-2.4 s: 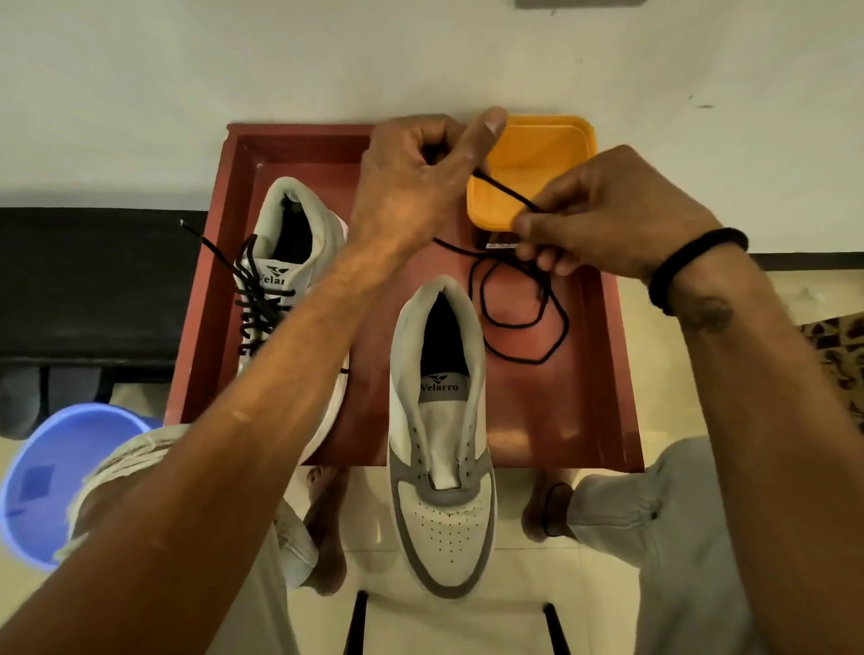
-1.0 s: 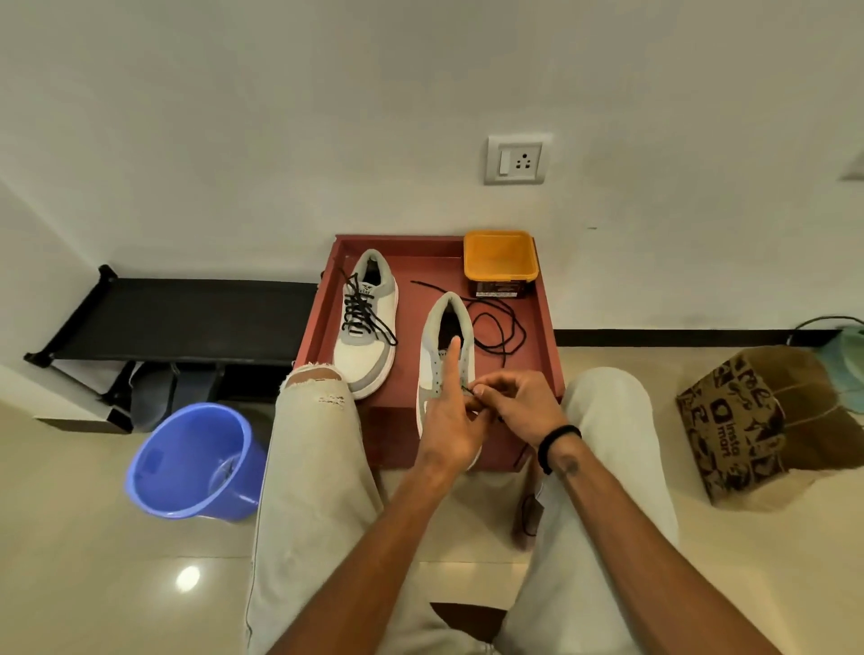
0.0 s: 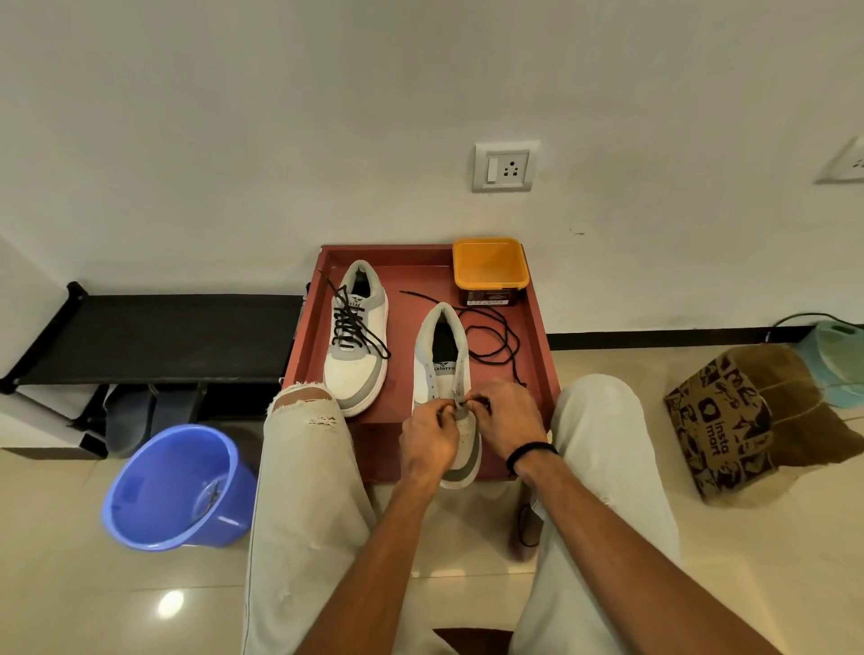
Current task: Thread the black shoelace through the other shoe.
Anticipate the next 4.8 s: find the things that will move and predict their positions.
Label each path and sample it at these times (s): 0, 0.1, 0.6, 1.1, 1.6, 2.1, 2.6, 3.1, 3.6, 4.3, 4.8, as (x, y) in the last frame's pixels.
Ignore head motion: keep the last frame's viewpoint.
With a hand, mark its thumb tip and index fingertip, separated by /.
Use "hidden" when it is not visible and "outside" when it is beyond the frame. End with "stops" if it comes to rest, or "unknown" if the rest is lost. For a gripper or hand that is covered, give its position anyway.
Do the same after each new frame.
left hand: (448, 406)/(455, 405) (447, 405)/(454, 403) (451, 396)/(451, 402) (448, 397)/(450, 391) (416, 359)/(417, 362) (431, 382)/(434, 383) (416, 405)/(413, 396) (428, 415)/(423, 403) stops
right hand: (469, 399)/(464, 402) (471, 396)/(469, 401) (466, 402)/(457, 403) (450, 424)/(446, 379) (447, 406)/(452, 387) (452, 388)/(444, 380) (453, 398)/(448, 407) (448, 401)/(442, 410) (448, 404)/(444, 414) (446, 406)/(441, 420) (440, 403)/(439, 416)

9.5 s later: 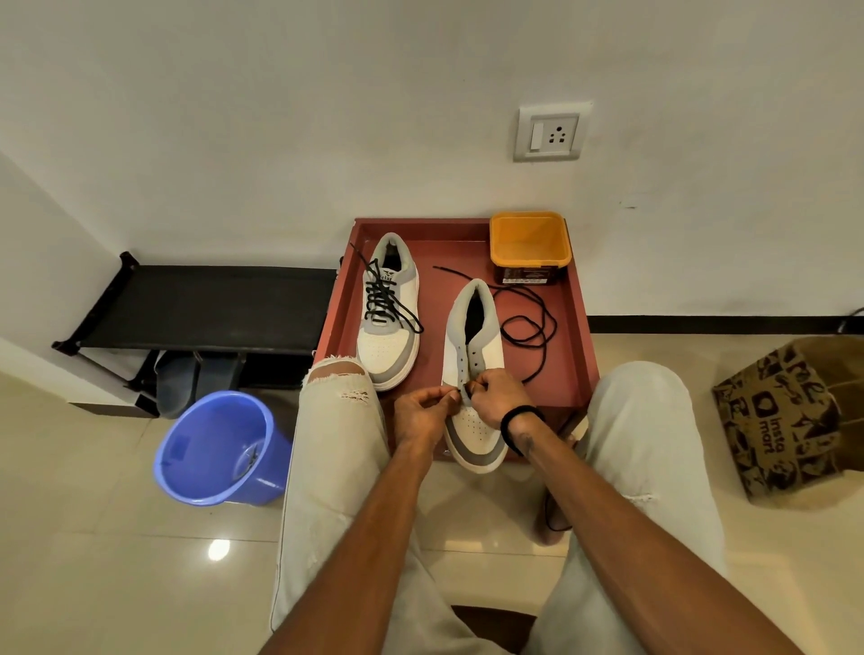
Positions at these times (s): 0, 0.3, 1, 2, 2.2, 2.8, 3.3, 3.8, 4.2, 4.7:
black shoelace: (537, 331) (537, 331) (529, 336) (461, 385) (456, 384) (458, 388) (456, 386) (453, 375) (450, 356) (441, 348)
white and grey sneaker: (473, 374) (474, 374) (475, 375) (465, 372) (461, 373) (467, 373) (464, 374) (467, 368) (459, 325) (459, 325)
left hand: (455, 396)/(453, 391) (456, 393)/(452, 387) (441, 364)/(439, 376) (377, 342)/(377, 338) (446, 361)/(435, 357) (438, 357)/(430, 356) (424, 369)/(424, 363) (387, 340)/(369, 317) (322, 305)/(287, 314) (313, 248)/(313, 239)
right hand: (475, 387)/(478, 403) (471, 384)/(466, 398) (455, 417)/(468, 374) (465, 421)/(480, 379) (464, 421)/(477, 377) (464, 422)/(474, 377) (463, 423)/(474, 386) (462, 414)/(474, 373) (489, 339)/(512, 360) (510, 319)/(501, 328)

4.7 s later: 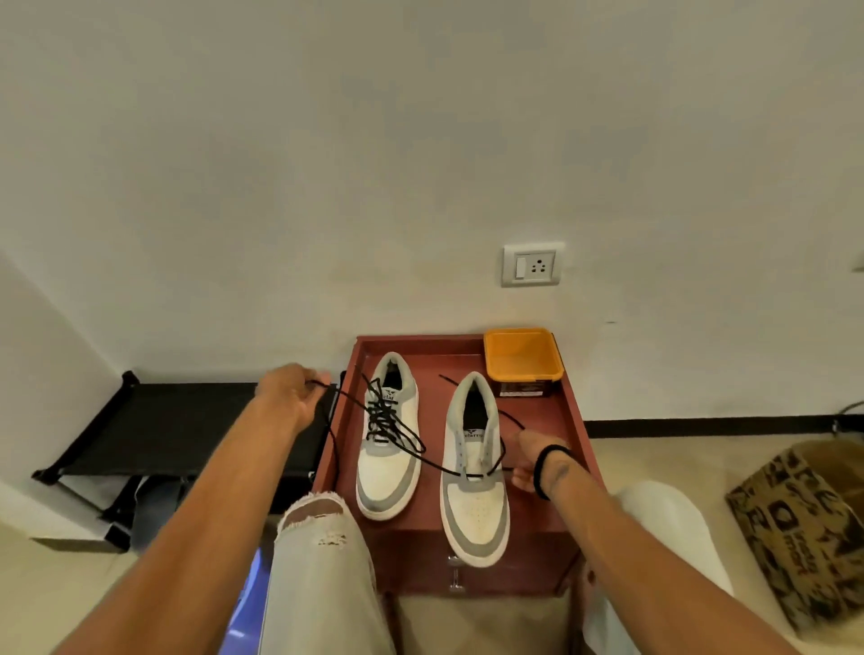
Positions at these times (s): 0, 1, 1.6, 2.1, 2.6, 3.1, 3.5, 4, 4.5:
black shoelace: (445, 471) (456, 466) (458, 472) (491, 467) (473, 497) (427, 316) (464, 495) (471, 470) (466, 469)
left hand: (322, 376)/(322, 366) (367, 258)/(372, 254) (400, 355)/(410, 340) (458, 448)/(467, 439) (402, 213)/(397, 184) outside/(405, 19) (380, 94)/(373, 104) (386, 369)/(337, 347) (431, 446)/(414, 455)
right hand: (512, 437)/(504, 446) (517, 350)/(524, 349) (543, 468)/(552, 466) (588, 355)/(571, 360) (566, 162)/(565, 158) outside (478, 108)/(476, 117) (517, 369)/(524, 380) (508, 431)/(494, 423)

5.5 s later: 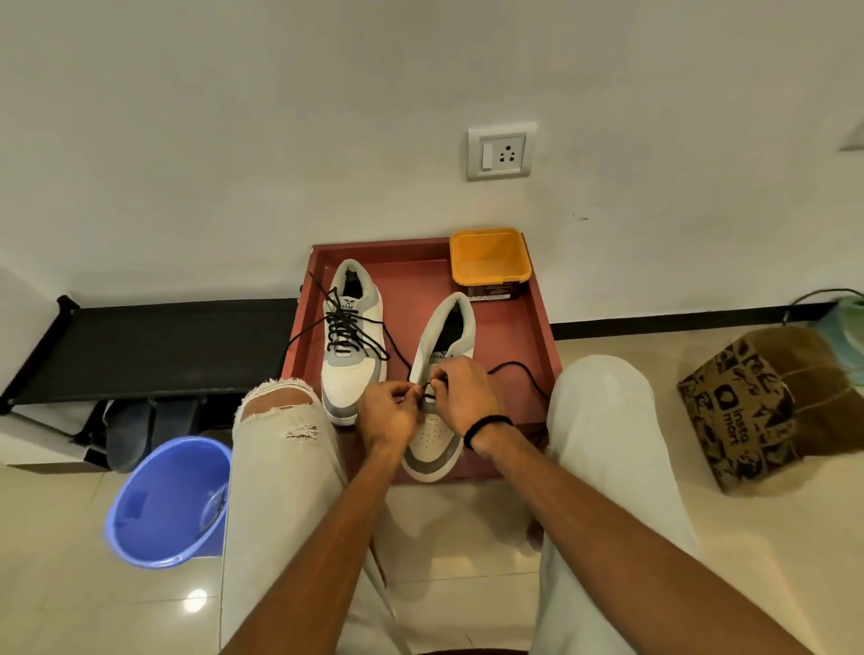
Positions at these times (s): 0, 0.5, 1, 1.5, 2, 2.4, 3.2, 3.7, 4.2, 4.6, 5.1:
black shoelace: (428, 396) (424, 395) (424, 390) (430, 386) (463, 396) (429, 391) (432, 389) (432, 392) (435, 392) (444, 395) (432, 387)
white and grey sneaker: (437, 385) (440, 376) (441, 380) (465, 384) (464, 384) (461, 384) (462, 386) (463, 387) (464, 386) (461, 387) (463, 393)
left hand: (418, 389)/(420, 389) (410, 382)/(415, 385) (411, 386)/(413, 386) (349, 361)/(362, 360) (447, 391)/(447, 377) (390, 371)/(394, 352) (405, 380)/(395, 365) (389, 365)/(386, 362) (413, 377)/(414, 350) (423, 374)/(414, 378) (439, 415)/(432, 393)
right hand: (439, 378)/(435, 392) (430, 384)/(425, 391) (429, 390)/(426, 394) (464, 419)/(479, 378) (468, 425)/(475, 379) (472, 427)/(478, 379) (468, 427)/(476, 382) (471, 429)/(480, 384) (470, 431)/(478, 383) (468, 432)/(477, 387) (464, 444)/(474, 367)

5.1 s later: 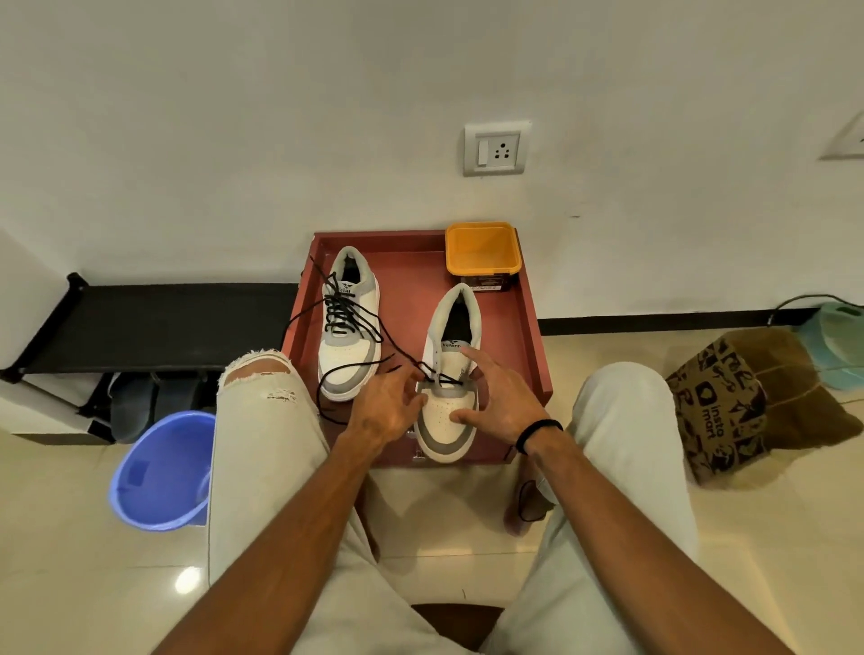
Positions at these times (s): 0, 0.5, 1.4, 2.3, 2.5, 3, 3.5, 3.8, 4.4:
black shoelace: (421, 367) (405, 364) (418, 413) (411, 402) (429, 396) (425, 377) (446, 380) stops
left hand: (427, 394)/(421, 374) (423, 398)/(430, 368) (400, 380)/(407, 388) (395, 358)/(403, 363) (396, 361)/(382, 331) (414, 352)/(413, 342) (446, 369)/(450, 361) (437, 357)/(435, 354) (449, 349)/(452, 342)
right hand: (449, 419)/(461, 349) (439, 438)/(450, 385) (432, 395)/(429, 406) (506, 343)/(505, 337) (503, 350)/(503, 344) (481, 353)/(482, 346) (453, 368)/(460, 359) (459, 389)/(455, 356) (472, 383)/(466, 367)

